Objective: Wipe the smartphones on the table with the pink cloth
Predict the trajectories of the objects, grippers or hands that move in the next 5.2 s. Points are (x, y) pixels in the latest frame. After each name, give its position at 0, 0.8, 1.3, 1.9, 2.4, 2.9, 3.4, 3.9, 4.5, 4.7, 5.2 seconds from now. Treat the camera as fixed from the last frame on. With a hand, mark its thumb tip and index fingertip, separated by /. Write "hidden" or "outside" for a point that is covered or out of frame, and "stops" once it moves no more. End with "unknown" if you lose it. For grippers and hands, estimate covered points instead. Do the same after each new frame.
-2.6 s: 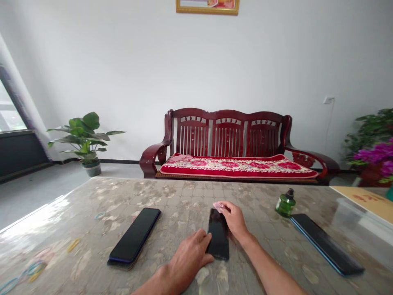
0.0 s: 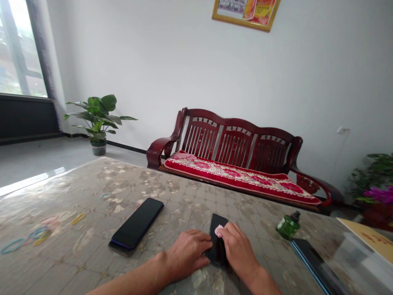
smartphone with teal back: (218, 241) (218, 241) (217, 242) (217, 240) (218, 236) (214, 238) (212, 239) (211, 235) stops
small pink cloth: (219, 231) (214, 228) (217, 233) (218, 230) (215, 239) (215, 241) (223, 231) (226, 231) (224, 228) (213, 224) (219, 222)
left hand: (209, 261)/(211, 256) (209, 261)/(214, 255) (208, 263)/(212, 255) (208, 263)/(213, 253) (209, 253)/(214, 249) (207, 233)/(229, 229) (198, 237)/(214, 222) (195, 249)/(199, 224) (192, 255)/(196, 229) (193, 255)/(197, 227) (193, 255)/(195, 225)
right hand: (224, 232)/(217, 234) (219, 231)/(214, 234) (222, 234)/(215, 238) (224, 232)/(216, 235) (220, 244)/(214, 247) (218, 247)/(213, 246) (226, 235)/(222, 237) (231, 236)/(223, 235) (229, 232)/(221, 233) (217, 227)/(211, 230) (222, 224)/(215, 225)

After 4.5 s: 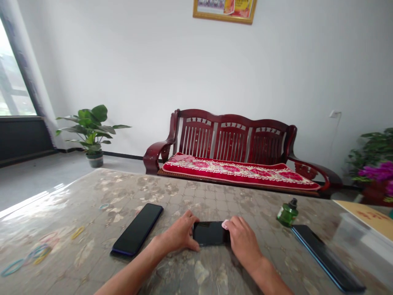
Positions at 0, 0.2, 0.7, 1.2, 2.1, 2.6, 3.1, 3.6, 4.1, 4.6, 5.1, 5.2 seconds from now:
smartphone with teal back: (211, 233) (209, 233) (210, 233) (210, 232) (209, 233) (210, 232) (210, 233) (211, 231) (213, 230) (214, 229) (215, 227) (218, 225)
small pink cloth: (225, 224) (214, 221) (219, 218) (219, 222) (213, 235) (218, 226) (221, 224) (223, 222) (223, 223) (221, 227) (227, 218) (234, 213)
left hand: (195, 253)/(198, 228) (197, 254)/(199, 226) (197, 253)/(196, 224) (197, 252)/(197, 224) (198, 250)/(196, 224) (197, 249)/(195, 225) (196, 249)/(195, 225) (197, 249)/(196, 224) (198, 246)/(198, 221) (201, 234)/(201, 224) (204, 220)/(200, 220) (203, 222)/(201, 222)
right hand: (231, 227)/(223, 229) (218, 224)/(212, 227) (222, 220)/(216, 222) (222, 225)/(216, 227) (220, 237)/(212, 238) (222, 229)/(215, 231) (225, 226)/(219, 229) (225, 225)/(219, 228) (227, 226)/(221, 227) (225, 229)/(219, 231) (235, 221)/(226, 217) (240, 217)/(232, 212)

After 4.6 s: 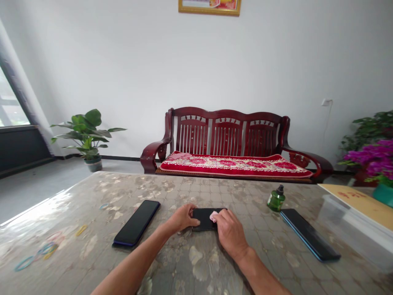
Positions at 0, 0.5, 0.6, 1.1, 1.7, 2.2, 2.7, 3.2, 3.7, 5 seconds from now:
smartphone with teal back: (208, 220) (208, 216) (211, 215) (207, 222) (207, 218) (212, 217) (218, 231) (215, 232) stops
small pink cloth: (214, 216) (219, 207) (224, 203) (208, 214) (213, 208) (228, 204) (222, 205) (213, 203) (208, 200) (208, 207)
left hand: (197, 225)/(197, 215) (198, 211)/(195, 212) (198, 213)/(196, 213) (198, 225)/(199, 228) (198, 224)/(199, 227) (197, 224)/(199, 228) (214, 253)/(213, 255) (218, 265)/(216, 240) (214, 260)/(216, 243) (210, 256)/(211, 236)
right hand: (218, 218)/(212, 220) (225, 210)/(218, 207) (230, 206)/(222, 202) (213, 218)/(207, 216) (217, 213)/(211, 212) (232, 203)/(229, 205) (225, 205)/(221, 204) (216, 202)/(212, 202) (210, 199)/(206, 200) (212, 209)/(209, 213)

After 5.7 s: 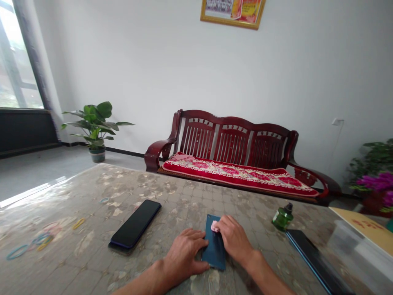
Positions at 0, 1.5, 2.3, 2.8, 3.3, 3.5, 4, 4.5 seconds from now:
smartphone with teal back: (214, 242) (214, 241) (213, 242) (214, 234) (214, 236) (215, 236) (212, 232) (209, 235)
small pink cloth: (215, 226) (214, 225) (209, 233) (205, 250) (205, 254) (211, 252) (226, 230) (217, 231)
left hand: (208, 267)/(210, 248) (205, 268)/(206, 248) (206, 271)/(205, 247) (200, 235)/(205, 233) (204, 233)/(225, 228) (204, 234)/(219, 224) (193, 245)/(199, 224) (197, 252)/(196, 228)
right hand: (220, 227)/(215, 232) (218, 228)/(214, 233) (213, 232)/(209, 238) (209, 252)/(206, 257) (209, 258)/(207, 264) (215, 252)/(212, 258) (231, 235)/(224, 233) (221, 234)/(214, 236)

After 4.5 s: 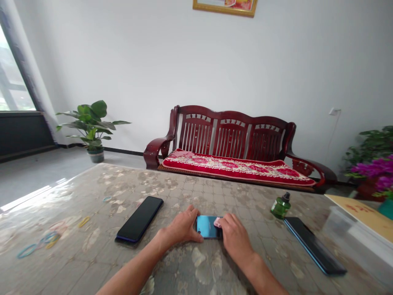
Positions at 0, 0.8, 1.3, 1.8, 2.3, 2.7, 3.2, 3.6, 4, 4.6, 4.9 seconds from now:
smartphone with teal back: (211, 227) (214, 228) (214, 228) (213, 227) (213, 227) (214, 228) (215, 222) (214, 218) (208, 219) (211, 217) (210, 216)
small pink cloth: (218, 222) (223, 224) (227, 226) (222, 218) (220, 218) (224, 215) (228, 209) (229, 202) (209, 210) (226, 202) (227, 207)
left hand: (200, 243)/(198, 220) (201, 242)/(199, 219) (200, 241)/(199, 220) (200, 241)/(198, 220) (200, 242)/(199, 223) (203, 242)/(209, 224) (201, 225)/(203, 225) (200, 219)/(200, 223) (199, 217)/(199, 222) stops
right hand: (222, 225)/(216, 227) (228, 225)/(220, 226) (231, 227)/(224, 230) (226, 220)/(220, 221) (223, 220)/(217, 223) (227, 215)/(221, 216) (229, 206)/(226, 207) (234, 205)/(228, 202) (214, 214)/(209, 212) (230, 206)/(224, 203) (229, 205)/(225, 206)

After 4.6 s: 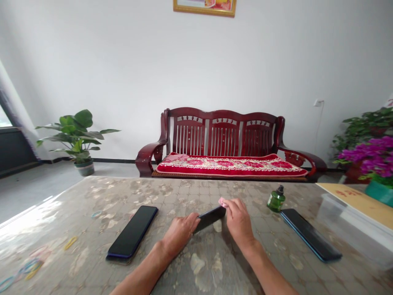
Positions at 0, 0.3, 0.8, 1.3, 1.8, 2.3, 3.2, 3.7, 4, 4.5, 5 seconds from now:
smartphone with teal back: (208, 219) (207, 218) (215, 232) (222, 241) (223, 246) stops
small pink cloth: (222, 202) (223, 207) (220, 208) (216, 210) (215, 216) (212, 215) (213, 226) (216, 226) (217, 224) (211, 218) (210, 220)
left hand: (195, 220)/(198, 222) (195, 218)/(197, 224) (206, 242)/(212, 236) (214, 268)/(218, 253) (217, 274)/(222, 253) (220, 276)/(221, 254) (221, 283)/(218, 263) (216, 276)/(220, 264) stops
right hand: (226, 205)/(220, 203) (225, 205)/(222, 206) (224, 206)/(220, 206) (219, 209)/(215, 210) (219, 216)/(214, 220) (216, 216)/(212, 220) (219, 227)/(212, 230) (222, 229)/(216, 232) (222, 227)/(217, 232) (217, 219)/(212, 224) (215, 221)/(211, 227)

